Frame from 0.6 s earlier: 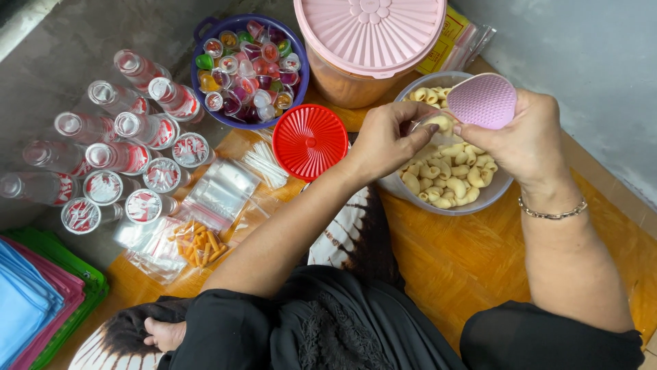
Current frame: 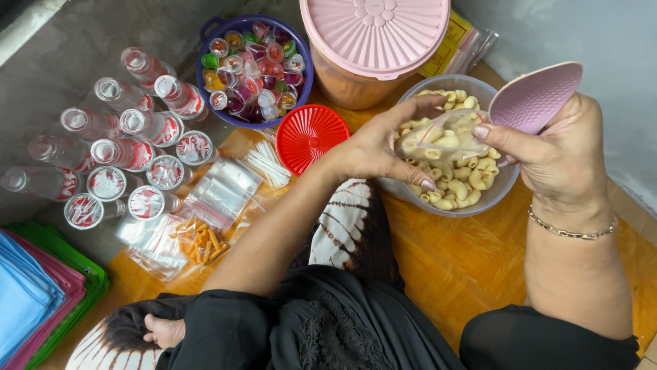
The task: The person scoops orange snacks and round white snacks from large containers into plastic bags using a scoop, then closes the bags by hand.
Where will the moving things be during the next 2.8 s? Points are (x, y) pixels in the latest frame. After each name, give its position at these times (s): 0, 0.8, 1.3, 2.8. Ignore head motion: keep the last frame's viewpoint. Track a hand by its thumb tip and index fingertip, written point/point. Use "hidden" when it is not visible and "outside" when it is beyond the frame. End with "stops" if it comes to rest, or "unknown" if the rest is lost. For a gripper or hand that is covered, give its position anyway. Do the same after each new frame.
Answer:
pink plastic scoop: (534, 100) (474, 108) (466, 113) (476, 132)
clear zip bag with white snacks: (441, 139) (412, 103) (406, 101) (386, 138)
left hand: (432, 182)/(444, 101) (413, 152)/(413, 114) (405, 152)/(404, 105) (395, 128)/(394, 122)
right hand: (475, 130)/(495, 125) (438, 130)/(443, 117) (422, 126)/(436, 126) (432, 132)/(469, 127)

